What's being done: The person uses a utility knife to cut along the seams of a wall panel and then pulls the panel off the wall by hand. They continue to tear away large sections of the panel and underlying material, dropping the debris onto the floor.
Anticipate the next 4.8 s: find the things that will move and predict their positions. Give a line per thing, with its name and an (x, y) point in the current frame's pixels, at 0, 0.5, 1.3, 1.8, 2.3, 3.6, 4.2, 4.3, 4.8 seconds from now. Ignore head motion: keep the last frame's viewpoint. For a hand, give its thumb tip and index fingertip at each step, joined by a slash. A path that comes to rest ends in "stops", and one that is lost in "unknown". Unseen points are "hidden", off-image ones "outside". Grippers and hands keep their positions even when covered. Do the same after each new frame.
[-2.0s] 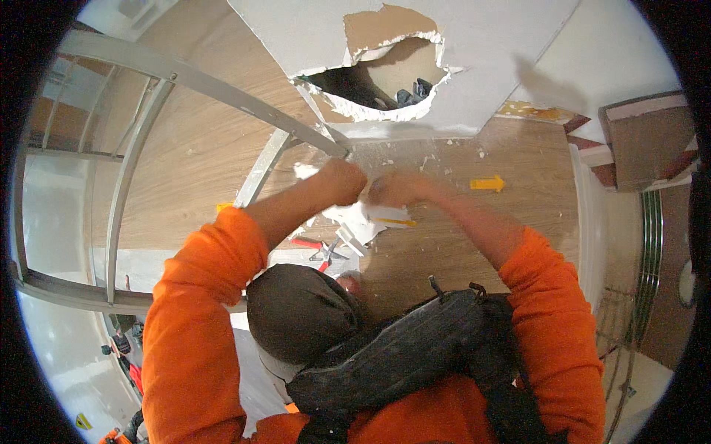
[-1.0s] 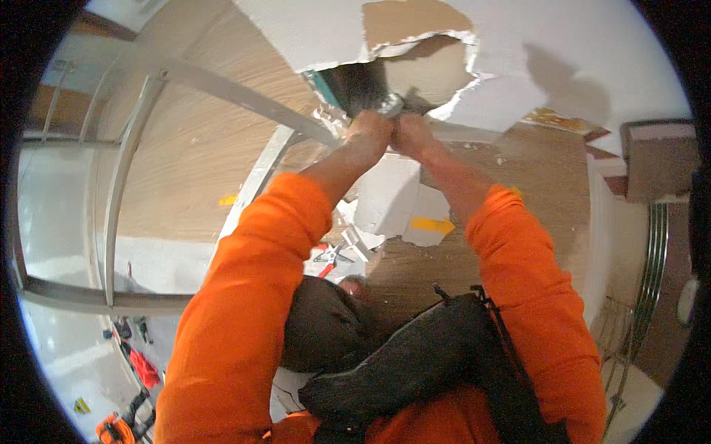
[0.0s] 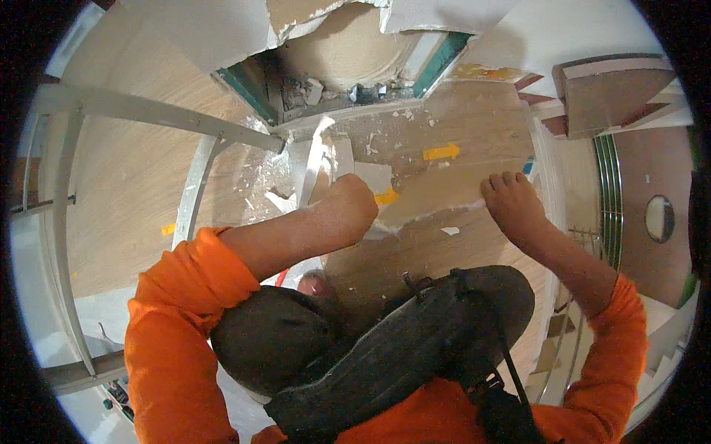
broken white drywall slab with straight edge: (411, 200) (347, 217) (342, 208) (279, 242) (262, 224) stops
small white drywall sheet: (428, 11) (428, 11) (428, 11) (428, 11) outside (444, 10) (443, 12) (444, 10) (444, 23)
left hand: (343, 230)/(342, 220) (255, 236)/(264, 219) (299, 209)/(281, 205) (236, 247)/(222, 259) (359, 5)/(366, 14) (359, 10)/(363, 19) (353, 0)/(362, 15) outside/(361, 11) outside/(357, 28)
right hand: (492, 197)/(490, 194) (358, 162)/(349, 145) (355, 167)/(348, 155) (304, 168)/(304, 165) (478, 18)/(428, 6) (474, 21)/(446, 11) (482, 26)/(447, 15) (488, 23)/(453, 9) (465, 26)/(451, 27)

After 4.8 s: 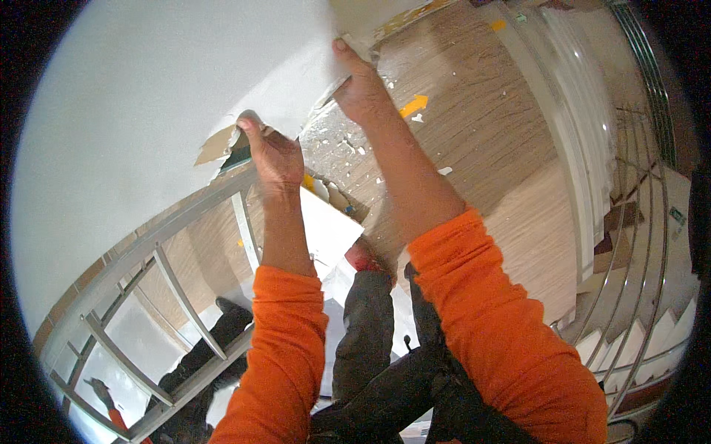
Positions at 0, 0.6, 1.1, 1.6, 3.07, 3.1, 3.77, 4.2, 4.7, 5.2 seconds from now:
small white drywall sheet: (302, 89) (327, 112) (329, 266) hidden (337, 292) stops
large white drywall sheet with torn brown patch: (194, 128) (194, 128) (194, 128) (244, 110) (273, 102) (280, 103) (271, 135) (292, 209) (346, 335) (321, 336)
left hand: (241, 125)/(265, 109) (278, 130)/(286, 139) (320, 291)/(317, 293) (223, 188)/(241, 147) (234, 184)/(245, 154) (241, 188)/(252, 158) (177, 215)/(214, 213) (186, 324)/(225, 318) (304, 441)/(316, 429) (343, 394)/(343, 390)
right hand: (329, 55)/(328, 45) (378, 84)/(389, 93) (353, 255)/(359, 238) (330, 36)/(301, 44) (322, 31)/(319, 35) (329, 30)/(325, 34) (302, 103)/(308, 104) (369, 259)/(376, 224) (420, 404)/(413, 393) (439, 365)/(431, 348)

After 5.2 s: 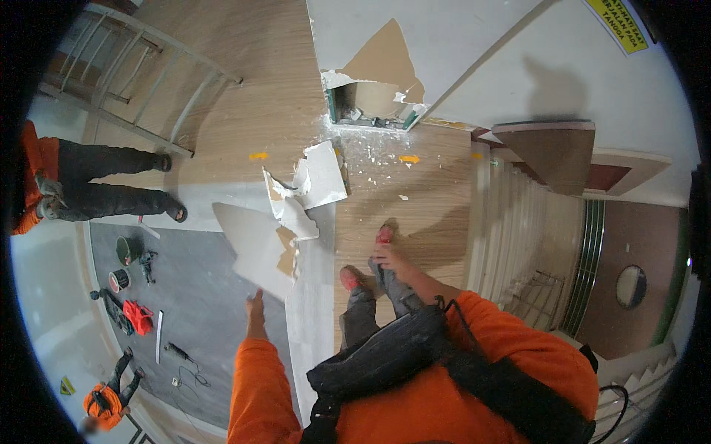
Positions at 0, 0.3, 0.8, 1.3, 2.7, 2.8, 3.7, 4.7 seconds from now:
left hand: (259, 288)/(255, 291) (330, 211)/(335, 216) (407, 99)/(397, 94) (417, 98)/(410, 100) (359, 71)/(364, 71) (359, 75)/(362, 75) (356, 73)/(359, 74) (340, 75)/(354, 69)
right hand: (380, 252)/(373, 249) (443, 202)/(426, 202) (434, 118)/(408, 112) (436, 107)/(424, 97) (439, 98)/(427, 89) (437, 98)/(424, 89) (435, 97)/(421, 89) (420, 104)/(401, 86)

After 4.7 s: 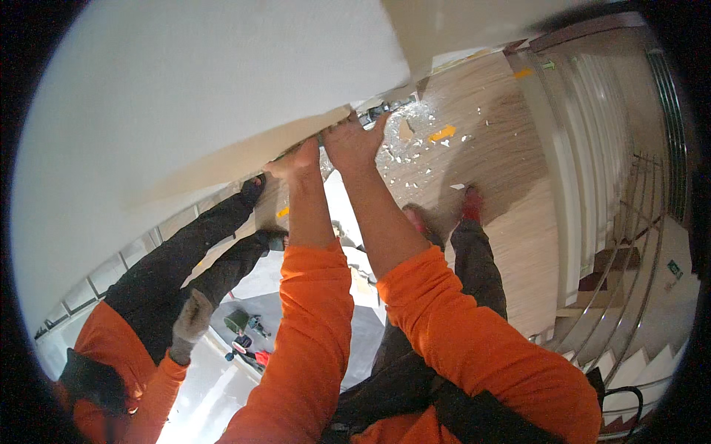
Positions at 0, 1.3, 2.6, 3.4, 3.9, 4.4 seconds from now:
small crumbled drywall chunk: (328, 131) (358, 111) (359, 132) (352, 213) stops
left hand: (254, 154)/(269, 120) (293, 167)/(304, 139) (307, 173)/(296, 169) (350, 293)/(358, 284) (373, 242)/(391, 228) (371, 217)/(382, 212)
right hand: (386, 103)/(343, 92) (393, 77)/(362, 97) (389, 93)/(367, 83) (479, 254)/(471, 249) (536, 182)/(531, 192) (433, 141)/(414, 153)

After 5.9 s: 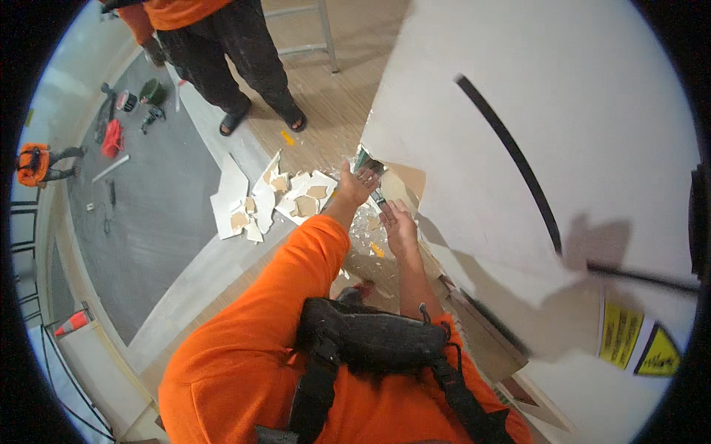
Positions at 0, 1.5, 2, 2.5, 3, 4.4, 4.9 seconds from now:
long jagged drywall strip: (394, 150) (404, 173) (397, 187) (379, 185) (351, 178) (292, 229) (292, 229)
left hand: (345, 161)/(367, 169) (364, 143)/(390, 147) (335, 158)/(353, 168) (295, 200)/(299, 209) (250, 255)/(256, 254) (204, 375)/(204, 371) (355, 285)/(354, 278)
right hand: (400, 212)/(398, 201) (437, 199)/(434, 184) (410, 197)/(396, 185) (361, 204)/(350, 195) (323, 244)/(313, 237) (367, 378)/(365, 378) (428, 348)/(427, 343)

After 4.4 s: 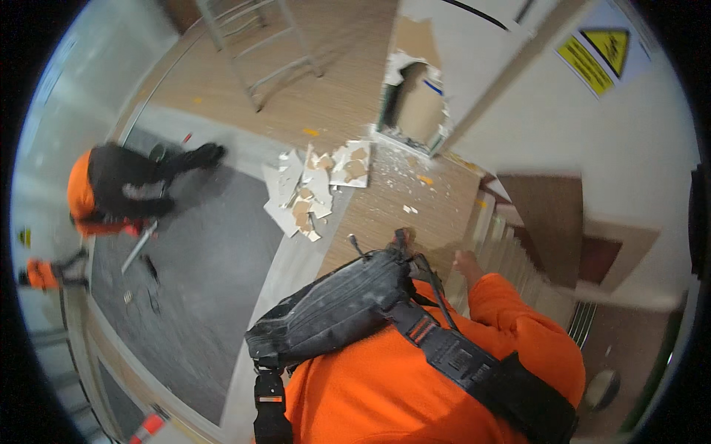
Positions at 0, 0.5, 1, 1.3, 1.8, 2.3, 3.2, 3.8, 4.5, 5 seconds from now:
tall white drywall sheet with crumbled corner: (461, 61) (461, 61) (461, 73) (460, 90) (462, 93) (450, 81) (462, 87) (463, 77) (472, 77) (467, 63)
left hand: (296, 343)/(295, 345) (386, 143)/(383, 149) (446, 93)/(436, 94) (444, 94)/(441, 93) (441, 89)/(438, 93) (429, 65)/(430, 71) (433, 83)/(422, 92) (439, 82)/(433, 86) (453, 83)/(445, 88) (437, 88)/(429, 89)
right hand: (447, 252)/(446, 255) (467, 168)/(465, 171) (470, 134)/(448, 127) (458, 125)/(443, 109) (455, 115)/(449, 103) (447, 130)/(437, 126) (462, 134)/(457, 138) (450, 135)/(445, 133) (471, 104)/(466, 107) (462, 148)/(456, 147)

